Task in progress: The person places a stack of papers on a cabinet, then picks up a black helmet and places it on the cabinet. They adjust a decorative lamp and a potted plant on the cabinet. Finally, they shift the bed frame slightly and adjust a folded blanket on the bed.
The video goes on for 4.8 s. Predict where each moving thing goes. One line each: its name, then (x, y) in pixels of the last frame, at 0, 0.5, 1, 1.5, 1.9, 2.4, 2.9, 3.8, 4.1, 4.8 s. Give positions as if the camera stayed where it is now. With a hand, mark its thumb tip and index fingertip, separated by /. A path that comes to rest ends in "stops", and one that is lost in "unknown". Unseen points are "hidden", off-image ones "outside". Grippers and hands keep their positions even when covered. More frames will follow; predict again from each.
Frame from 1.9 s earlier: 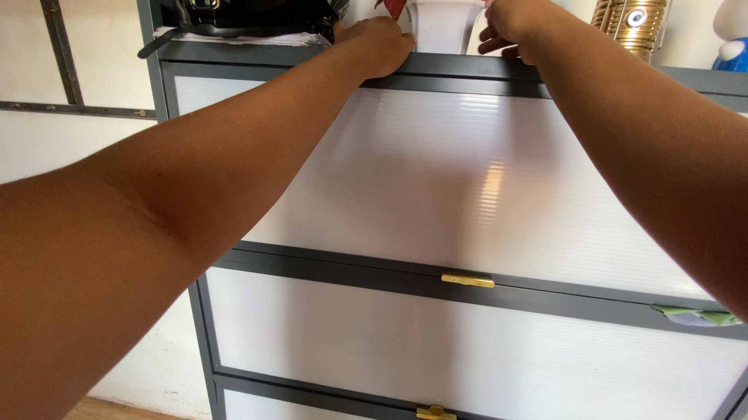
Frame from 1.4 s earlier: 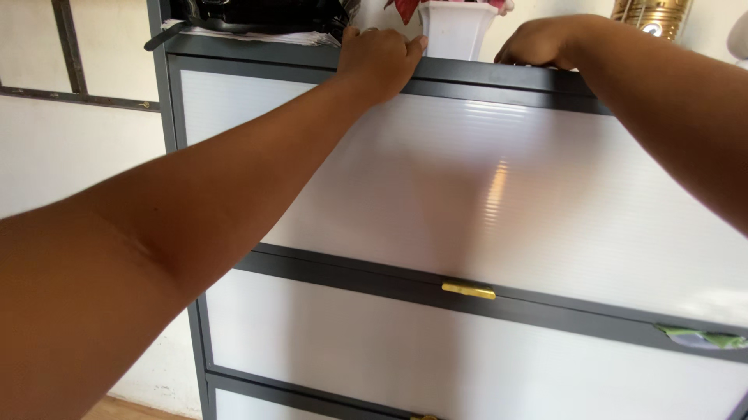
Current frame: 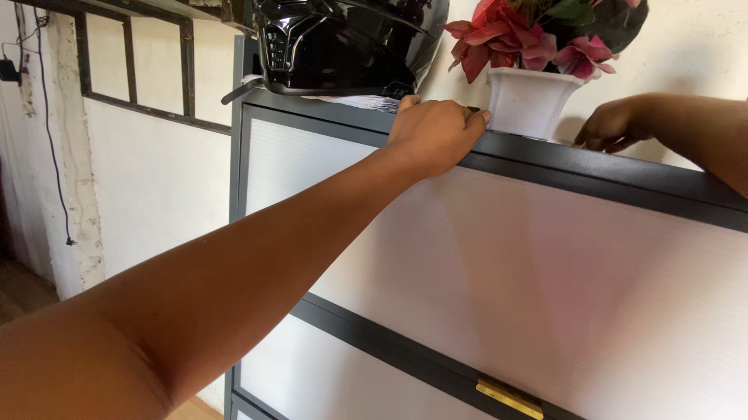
white pot with pink flowers: (534, 72) (534, 72) (547, 61) (566, 50) (600, 56) stops
left hand: (486, 112)/(468, 147) (486, 110)/(468, 143) (518, 82)/(502, 92) (547, 74)/(520, 91) (596, 81)/(577, 82) (582, 125)/(577, 88) (584, 212)/(599, 136) (701, 359)/outside outside unknown
right hand: (591, 150)/(577, 146) (564, 132)/(556, 133) (563, 98)/(553, 103) (602, 76)/(591, 84) (636, 80)/(624, 70) (641, 116)/(649, 84) (738, 225)/outside outside unknown

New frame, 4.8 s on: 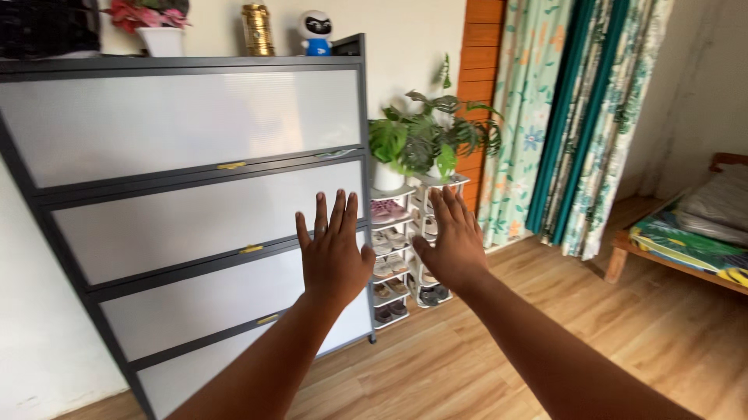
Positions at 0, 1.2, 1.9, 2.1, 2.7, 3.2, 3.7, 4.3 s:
left hand: (363, 248)/(350, 196) (629, 335)/(624, 278) (720, 283)/(723, 242) (730, 276)/(734, 238) (716, 235)/(714, 205) (681, 215)/(682, 194) (692, 207)/(695, 189) (693, 209)/(697, 194)
right hand: (416, 240)/(437, 188) outside outside outside outside (739, 226)/outside outside (747, 222)/outside

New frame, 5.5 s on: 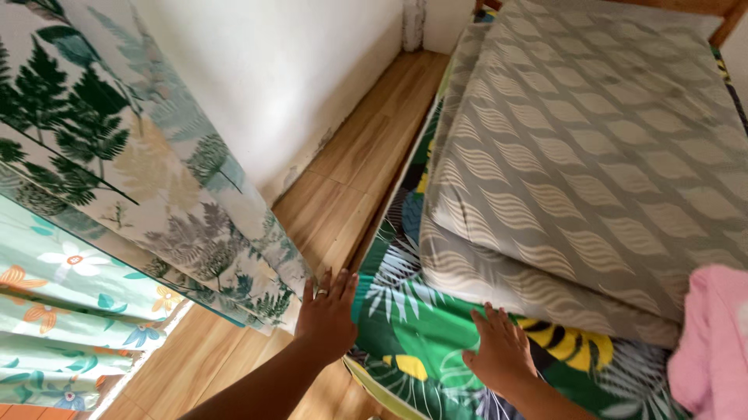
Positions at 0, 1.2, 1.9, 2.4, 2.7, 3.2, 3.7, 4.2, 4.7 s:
wooden bed frame with mattresses: (561, 210) (561, 210) (561, 210) (561, 210) (561, 210) (511, 306) (511, 303) (478, 286) (599, 144)
left hand: (349, 323)/(354, 274) (282, 229)/(291, 203) (310, 198)/(334, 188) (350, 261)/(375, 262) (369, 271)/(381, 269) (382, 270)/(395, 274) (381, 262)/(392, 265) (340, 246)/(347, 246) (331, 233)/(349, 228)
right hand: (466, 354)/(477, 310) (376, 243)/(395, 215) (354, 254)/(377, 228) (348, 283)/(373, 271) (357, 299)/(377, 293) (383, 307)/(392, 303) (377, 299)/(387, 294) (316, 278)/(327, 276) (316, 253)/(338, 242)

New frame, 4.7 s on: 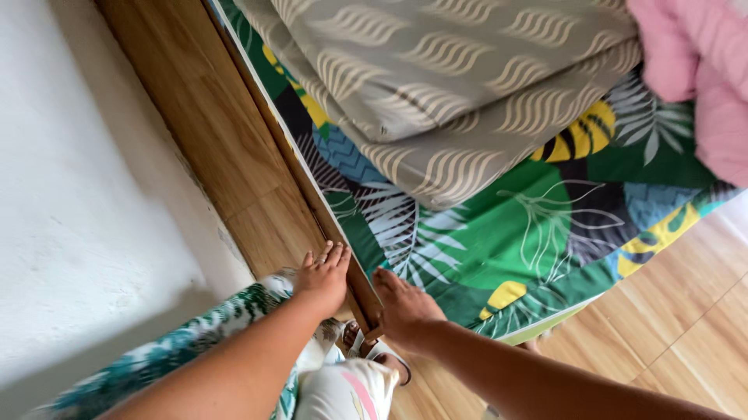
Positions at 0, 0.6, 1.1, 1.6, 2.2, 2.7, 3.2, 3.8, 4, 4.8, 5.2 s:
left hand: (340, 273)/(346, 247) (438, 272)/(443, 203) (625, 253)/(644, 174) outside outside outside outside outside outside outside outside
right hand: (381, 313)/(377, 276) (543, 281)/(551, 211) outside outside outside outside outside outside outside outside outside

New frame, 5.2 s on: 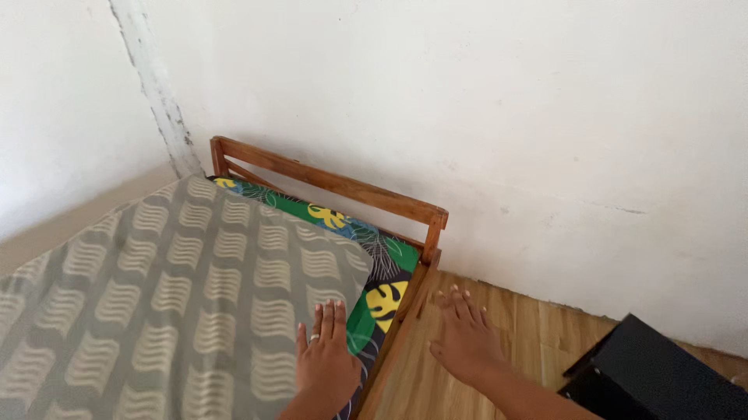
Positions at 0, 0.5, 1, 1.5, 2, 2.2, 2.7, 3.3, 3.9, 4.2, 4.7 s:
wooden bed frame with mattresses: (210, 303) (210, 303) (210, 303) (210, 303) (250, 205) (250, 203) (249, 209) (246, 224) (241, 205) (243, 208) (256, 209)
left hand: (349, 356)/(336, 301) (367, 240)/(351, 209) (361, 202)/(346, 185) (339, 195)/(323, 181) (334, 190)/(316, 180) (333, 192)/(316, 181) (334, 194)/(311, 185) (333, 196)/(311, 187) (329, 196)/(309, 186) (336, 194)/(314, 185) (338, 197)/(316, 189)
right hand: (432, 345)/(441, 295) (425, 223)/(431, 195) (413, 183)/(408, 167) (383, 171)/(379, 156) (379, 158)/(379, 154) (376, 157)/(376, 151) (364, 151)/(362, 149) (360, 153)/(357, 148) (367, 151)/(356, 145) (369, 152)/(357, 145) (382, 152)/(367, 151)

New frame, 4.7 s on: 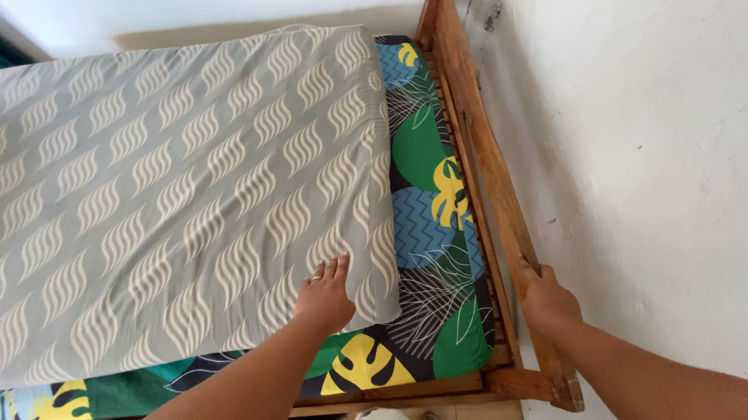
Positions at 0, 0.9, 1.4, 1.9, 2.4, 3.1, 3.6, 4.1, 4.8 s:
wooden bed frame with mattresses: (228, 216) (109, 218) stops
left hand: (344, 302)/(343, 254) (292, 327)/(283, 263) outside/(105, 372) outside outside outside outside outside outside
right hand: (534, 298)/(522, 261) (481, 306)/(491, 248) (326, 350)/(324, 275) (107, 366)/(68, 291) outside outside outside outside outside

